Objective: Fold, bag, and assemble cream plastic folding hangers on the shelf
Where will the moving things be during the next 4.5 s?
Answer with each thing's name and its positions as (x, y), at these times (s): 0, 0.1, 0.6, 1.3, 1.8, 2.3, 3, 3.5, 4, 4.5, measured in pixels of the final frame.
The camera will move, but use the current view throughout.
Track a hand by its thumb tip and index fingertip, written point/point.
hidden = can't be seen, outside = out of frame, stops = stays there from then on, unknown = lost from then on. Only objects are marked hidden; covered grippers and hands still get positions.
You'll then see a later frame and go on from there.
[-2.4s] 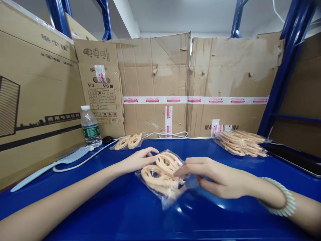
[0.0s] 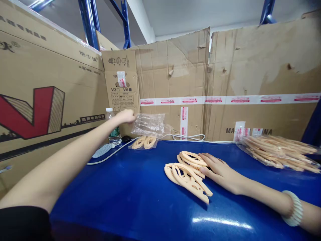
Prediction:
clear plastic bag: (150, 125) (151, 130) (149, 139) stops
bunch of folded cream hangers: (190, 173) (190, 173) (190, 173) (190, 173) (187, 148) (184, 144) stops
cream folding hanger: hidden hidden hidden hidden hidden hidden (194, 161) (195, 168) (177, 158) (173, 158)
left hand: (137, 119)/(133, 122) (137, 126)/(133, 127) (139, 123)/(134, 122) (163, 153)/(168, 139) (191, 157)/(188, 143) (180, 152)/(177, 149) (189, 169)/(187, 162) (189, 167)/(190, 160) (176, 150)/(177, 146) (175, 152)/(176, 149)
right hand: (200, 168)/(197, 155) (200, 168)/(197, 155) (201, 164)/(198, 151) (198, 172)/(195, 151) (190, 157)/(187, 144) (195, 170)/(191, 155) (203, 157)/(202, 160) (203, 165)/(203, 164) (206, 166)/(208, 168) (210, 154)/(213, 156)

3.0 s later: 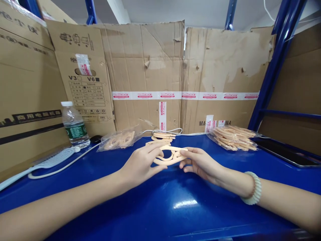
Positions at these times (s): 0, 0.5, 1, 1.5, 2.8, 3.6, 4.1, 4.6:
cream folding hanger: (170, 156) (170, 163) (154, 155) (149, 156) (151, 196) (151, 200) (149, 171) (155, 175)
cream hanger end piece: hidden hidden hidden (195, 140) (193, 171) (204, 209) (189, 152) (183, 156)
cream hanger arm piece: hidden hidden (173, 162) (171, 164) hidden hidden (155, 174) (167, 172)
cream hanger hook: hidden hidden (159, 150) (155, 156) hidden hidden hidden (161, 174)
left hand: (165, 165)/(163, 158) (165, 163)/(166, 155) (152, 148)/(153, 143) (151, 149)/(152, 146) (171, 172)/(171, 179) (171, 175)/(164, 184) (164, 153)/(168, 156) (161, 154)/(167, 152)
right hand: (178, 151)/(177, 154) (177, 160)/(178, 158) (181, 159)/(183, 160) (184, 147)/(187, 148) (179, 169)/(173, 174) (184, 194)/(179, 196) (188, 161)/(182, 147) (184, 162)/(179, 145)

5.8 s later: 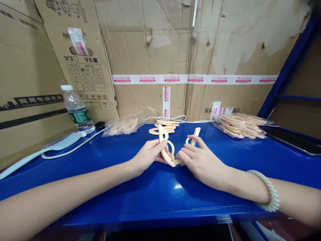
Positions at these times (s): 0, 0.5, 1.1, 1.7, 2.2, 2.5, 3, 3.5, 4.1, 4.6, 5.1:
cream folding hanger: (164, 150) (158, 144) (158, 144) (159, 144) (165, 151) (165, 150) (162, 148) (162, 144) (166, 159) (158, 165) (151, 154)
cream hanger end piece: (188, 141) (188, 141) (190, 146) (192, 148) (191, 138) stops
cream hanger arm piece: (192, 144) (200, 131) (183, 142) stops
cream hanger end piece: hidden hidden hidden hidden hidden hidden hidden (195, 150) (197, 169) (191, 155) (195, 133)
cream hanger hook: (172, 149) (165, 142) (164, 142) (165, 142) (170, 158) (171, 156) (176, 156) (167, 163) (163, 170) (159, 177) (159, 159)
left hand: (170, 139)/(170, 149) (159, 134)/(160, 143) (159, 135)/(161, 143) (159, 134)/(163, 142) (172, 144)/(172, 147) (172, 144)/(173, 145) (169, 141)/(173, 140) (167, 143)/(173, 139) (169, 156)/(168, 159) (171, 151)/(170, 158) (160, 138)/(163, 139)
right hand: (183, 155)/(183, 164) (190, 141)/(186, 140) (191, 159)/(192, 154) (186, 156)/(185, 155) (182, 166)/(170, 161) (184, 163)/(171, 157) (184, 150)/(172, 140) (185, 138)/(182, 133) (177, 158)/(179, 168) (181, 156)/(186, 167) (196, 134)/(192, 136)

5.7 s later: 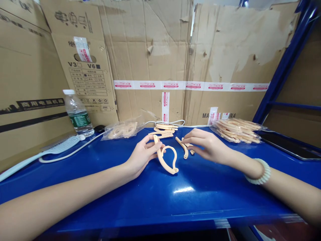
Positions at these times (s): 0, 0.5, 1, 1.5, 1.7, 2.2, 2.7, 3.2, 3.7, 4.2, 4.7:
cream folding hanger: (161, 159) (162, 156) (162, 158) (162, 158) (162, 158) (162, 154) (161, 153) (161, 151) stops
cream hanger end piece: (188, 144) (180, 143) (184, 142) (184, 142) (184, 142) (184, 142) (184, 142) (184, 142) (186, 143) hidden hidden
cream hanger hook: (172, 155) (175, 159) (178, 163) (181, 168) (181, 168) (175, 149) (170, 147) (171, 149) (171, 149) (171, 148) (173, 147)
left hand: (164, 142)/(159, 142) (161, 142)/(154, 133) (175, 168)/(173, 169) (171, 167)/(170, 173) (168, 165)/(170, 172) (166, 160)/(171, 163) (168, 163)/(170, 164) stops
right hand: (189, 148)/(181, 145) (179, 170)/(176, 164) (178, 174)/(178, 168) (175, 179)/(176, 174) (174, 180)/(176, 175) (178, 158)/(175, 157) (179, 159)/(173, 157) (183, 156)/(180, 153) (192, 154)/(190, 154) (183, 164)/(173, 160) (185, 154)/(175, 147)

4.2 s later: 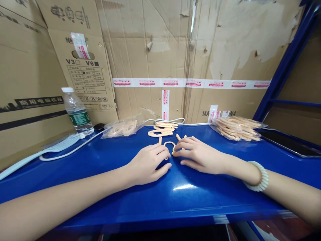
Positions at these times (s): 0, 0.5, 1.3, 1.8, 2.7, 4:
cream folding hanger: (160, 133) (160, 133) (160, 133) (160, 133) (163, 132) (173, 151)
left hand: (170, 164)/(170, 160) (169, 162)/(169, 160) (161, 148)/(165, 142) (154, 142)/(157, 138) (160, 136)/(160, 136) (171, 148)/(173, 144)
right hand: (183, 161)/(174, 157) (185, 152)/(175, 145) (192, 141)/(187, 137) (197, 133)/(190, 128) (198, 132)/(191, 128) (181, 151)/(180, 154)

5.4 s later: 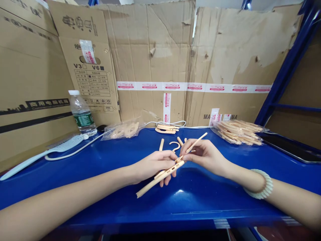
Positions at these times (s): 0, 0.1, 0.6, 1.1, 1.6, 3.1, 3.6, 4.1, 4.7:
cream folding hanger: (160, 178) (158, 179) (157, 185) (156, 185) (154, 168) (162, 161) (167, 155) (164, 150) (157, 148)
cream hanger end piece: (195, 143) (196, 147) (200, 163) (206, 175) (195, 137) (199, 147) stops
cream hanger arm piece: hidden hidden hidden hidden (161, 168) (171, 157) (187, 146) (200, 148) (206, 133)
left hand: (180, 164)/(178, 165) (179, 164)/(177, 167) (177, 165)/(173, 177) (176, 164)/(170, 176) (171, 147)/(177, 154) (172, 148)/(176, 145) (175, 149)/(175, 146) (170, 143)/(172, 151) (160, 138)/(161, 151)
right hand: (182, 159)/(184, 157) (181, 159)/(181, 160) (188, 162)/(180, 169) (187, 169)/(184, 173) (196, 141)/(192, 129) (174, 180)/(171, 174) (179, 164)/(177, 164) (184, 163)/(181, 164) (195, 140)/(192, 138)

